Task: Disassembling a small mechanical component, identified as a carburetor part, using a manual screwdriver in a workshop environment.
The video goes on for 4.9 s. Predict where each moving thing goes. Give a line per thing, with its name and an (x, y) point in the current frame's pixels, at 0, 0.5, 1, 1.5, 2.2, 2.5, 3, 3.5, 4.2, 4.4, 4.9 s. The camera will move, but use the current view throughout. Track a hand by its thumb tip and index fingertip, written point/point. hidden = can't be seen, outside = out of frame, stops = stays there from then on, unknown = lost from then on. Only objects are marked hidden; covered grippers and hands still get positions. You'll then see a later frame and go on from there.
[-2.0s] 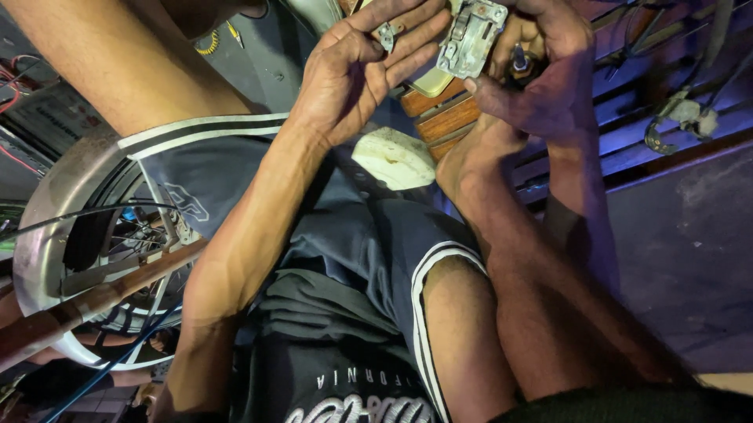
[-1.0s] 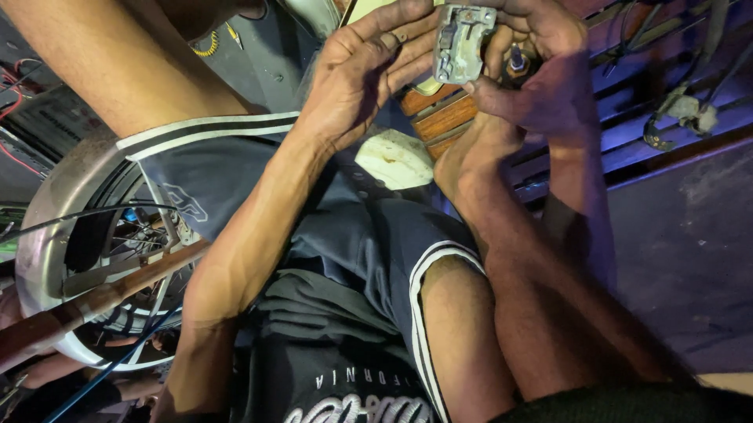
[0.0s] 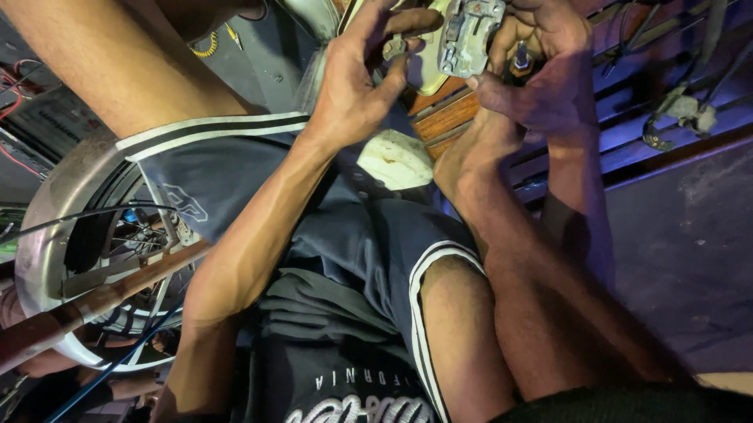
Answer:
gray metal carburetor housing: (469, 35) (471, 34) (473, 33) (474, 31) (474, 33) (472, 35) (485, 41) stops
small flat metal bracket: (395, 48) (395, 41) (403, 36) (411, 39) (416, 52) (414, 45) (418, 36) (413, 8) (398, 17) stops
left hand: (401, 57)/outside (407, 41)/(400, 27) (407, 42)/(420, 18) (411, 43)/(426, 17) (414, 52)/(431, 44) (415, 47)/(427, 31) (402, 34)/(412, 27) (392, 23)/(396, 13) (381, 40)/(363, 8) (385, 32)/(374, 13) (386, 27)/(372, 14)
right hand: (469, 73)/(488, 1) (468, 73)/(487, 6) (468, 69)/(490, 12) (470, 65)/(495, 6) (467, 67)/(495, 3) (469, 68)/(491, 20) (486, 72)/(518, 46) (484, 74)/(520, 38) (491, 65)/(532, 38) (491, 67)/(528, 34) (487, 73)/(509, 25)

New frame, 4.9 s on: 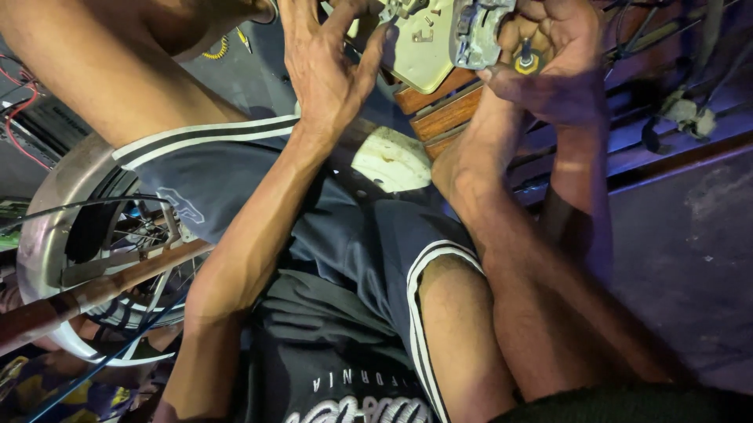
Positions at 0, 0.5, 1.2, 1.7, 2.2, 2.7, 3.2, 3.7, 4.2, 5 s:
gray metal carburetor housing: (478, 32) (463, 37) (451, 45) (449, 47) (456, 42) (458, 42) (457, 48) (450, 55) (446, 51) (441, 55)
stubby black and yellow screwdriver: (526, 60) (512, 63) (508, 61) (508, 61) (510, 61) (510, 59) (512, 60) (510, 60) (505, 63) (484, 69)
left hand: (383, 22)/(370, 9) (391, 55)/(395, 11) (438, 91)/(437, 14) (436, 90)/(442, 15) (444, 90)/(441, 18) (449, 95)/(436, 23) (445, 100)/(438, 15) (440, 98)/(442, 24) (434, 68)/(431, 15) (438, 81)/(447, 29)
right hand: (480, 68)/(501, 20) (466, 76)/(475, 8) (445, 84)/(470, 10) (446, 87)/(468, 12) (462, 84)/(469, 10) (474, 82)/(463, 6) (467, 80)/(467, 3) (456, 91)/(464, 16) (468, 78)/(461, 9) (434, 80)/(438, 28)

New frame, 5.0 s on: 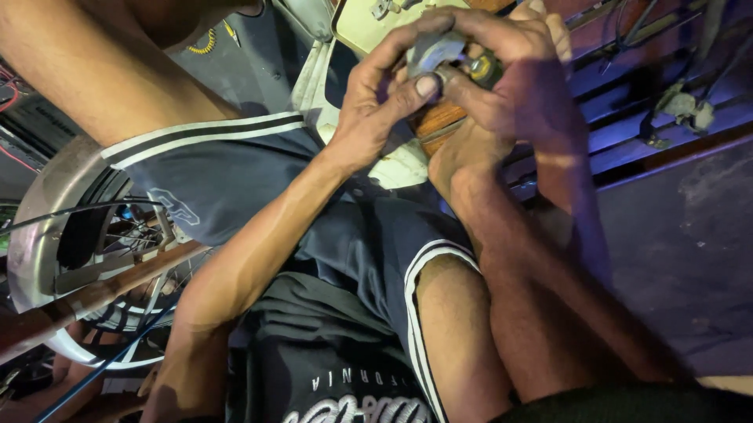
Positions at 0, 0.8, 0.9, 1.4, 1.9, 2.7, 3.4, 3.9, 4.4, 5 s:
gray metal carburetor housing: (435, 54) (383, 73) (387, 73) (392, 70) (395, 59) (391, 52) (392, 60) (392, 63) stops
stubby black and yellow screwdriver: (480, 68) (482, 48) (475, 58) (451, 90) (451, 88) (450, 96) (453, 89) (446, 84) (449, 83) (454, 77)
left hand: (433, 82)/(442, 27) (392, 70)/(402, 46) (403, 70)/(411, 43) (409, 65)/(415, 34) (418, 52)/(421, 20) (415, 55)/(413, 21) (411, 56)/(423, 34) (407, 60)/(420, 35) (404, 66)/(406, 32) (404, 59)/(405, 26)
right hand: (428, 80)/(432, 24) (478, 45)/(471, 32) (474, 47)/(456, 45) (430, 99)/(430, 72) (448, 74)/(429, 70) (452, 69)/(441, 71) (431, 79)/(436, 68) (447, 74)/(438, 85) (421, 94)/(427, 54) (439, 88)/(433, 58)

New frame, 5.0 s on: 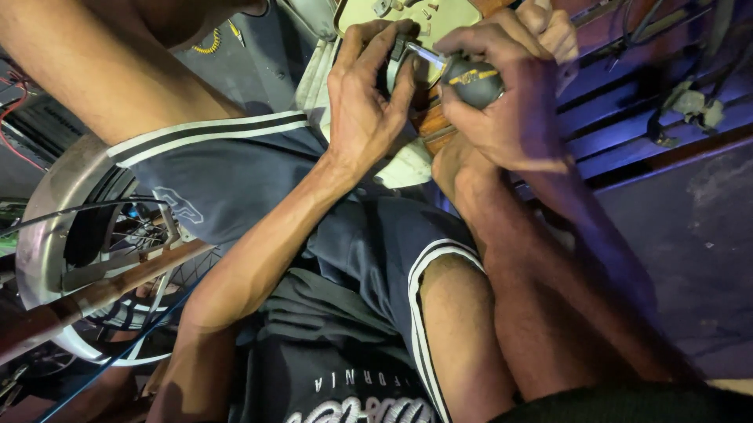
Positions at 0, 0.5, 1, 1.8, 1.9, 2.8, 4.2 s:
gray metal carburetor housing: (397, 63) (396, 64) (405, 66) (398, 65) (400, 66) (396, 58) (411, 57)
stubby black and yellow screwdriver: (460, 73) (469, 70) (489, 49) (469, 64) (468, 71) (437, 56) (442, 48)
left hand: (409, 56)/(410, 22) (411, 56)/(410, 26) (418, 61)/(419, 31) (420, 60)/(411, 21) (413, 67)/(413, 21) (401, 64)/(414, 27) (422, 61)/(428, 20)
right hand: (444, 84)/(438, 54) (452, 49)/outside (473, 62)/(507, 27) (455, 70)/(472, 45) (460, 84)/(463, 33) (453, 79)/(435, 52) (447, 35)/(448, 36)

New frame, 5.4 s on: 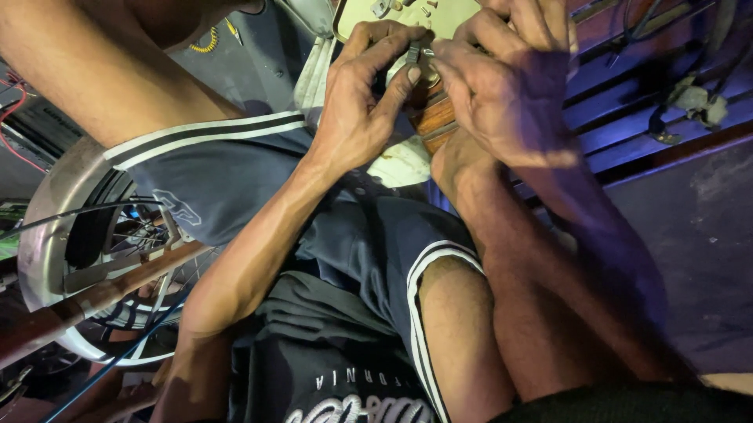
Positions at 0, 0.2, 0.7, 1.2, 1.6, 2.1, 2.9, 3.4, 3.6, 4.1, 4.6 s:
gray metal carburetor housing: (407, 63) (407, 63) (408, 65) (412, 68) (407, 58) (406, 60) (412, 59) (412, 57) (411, 59) (403, 64) (420, 92)
stubby black and yellow screwdriver: (432, 53) (432, 54) (445, 57) (440, 57) (438, 51) (430, 51) (436, 49) (454, 56) (451, 58) (464, 35) (488, 78)
left hand: (417, 69)/(424, 28) (417, 68)/(425, 30) (422, 68)/(427, 32) (425, 72)/(435, 36) (416, 63)/(423, 25) (414, 65)/(424, 29) (422, 61)/(429, 26) (424, 62)/(431, 28) (424, 61)/(430, 28) (411, 52)/(423, 23) (421, 73)/(444, 75)
right hand: (442, 53)/(434, 46) (436, 37)/(436, 52) (436, 62)/(448, 54) (436, 63)/(442, 46) (435, 58)/(437, 36) (438, 39)/(429, 50) (439, 59)/(436, 40) (444, 53)/(436, 41) (438, 54)/(434, 43) (452, 38)/(455, 11) (444, 78)/(412, 47)

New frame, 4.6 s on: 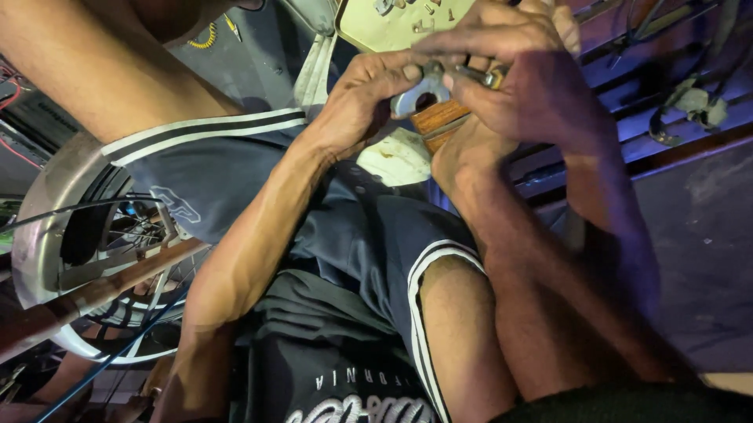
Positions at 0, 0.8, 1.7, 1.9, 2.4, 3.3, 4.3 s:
gray metal carburetor housing: (420, 92) (423, 69) (419, 73) (419, 76) (421, 82) (420, 78) (412, 69)
stubby black and yellow screwdriver: (488, 78) (497, 82) (477, 98) (482, 93) (485, 93) (481, 89) (485, 81)
left hand: (421, 72)/(444, 75) (431, 73)/(431, 38) (429, 72)/(434, 56) (428, 75)/(435, 60) (430, 80)/(439, 66) (428, 78)/(439, 63) (418, 70)/(428, 57)
right hand: (445, 77)/(413, 46) (444, 94)/(424, 47) (449, 93)/(426, 51) (458, 95)/(435, 62) (448, 109)/(440, 70) (447, 98)/(439, 57) (460, 87)/(440, 45)

